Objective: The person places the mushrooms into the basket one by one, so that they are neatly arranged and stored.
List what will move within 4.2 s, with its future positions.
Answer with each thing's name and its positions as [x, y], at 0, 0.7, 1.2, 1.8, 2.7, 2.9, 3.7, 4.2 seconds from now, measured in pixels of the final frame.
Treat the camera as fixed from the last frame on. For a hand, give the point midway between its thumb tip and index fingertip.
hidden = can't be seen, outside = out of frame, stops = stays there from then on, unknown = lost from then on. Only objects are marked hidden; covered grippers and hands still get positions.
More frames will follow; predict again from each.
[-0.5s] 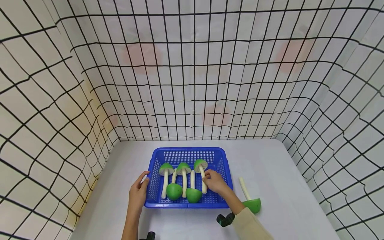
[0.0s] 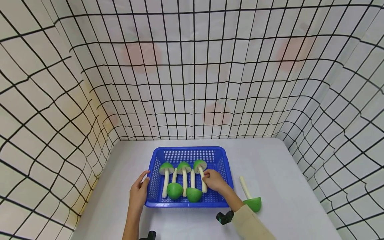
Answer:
right hand: [205, 176] [205, 178] [208, 174] [217, 165] [241, 163] [246, 164] [253, 176] [251, 180]

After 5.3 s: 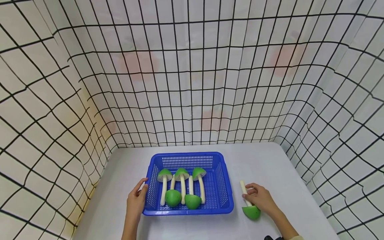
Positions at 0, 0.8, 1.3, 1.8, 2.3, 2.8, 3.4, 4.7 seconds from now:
green-capped toy mushroom: [248, 203] [250, 197] [247, 191] [244, 185] [236, 181] [226, 177] [215, 181] [207, 190]
right hand: [246, 191] [248, 183] [247, 176] [244, 170] [237, 166] [227, 163] [215, 168] [208, 177]

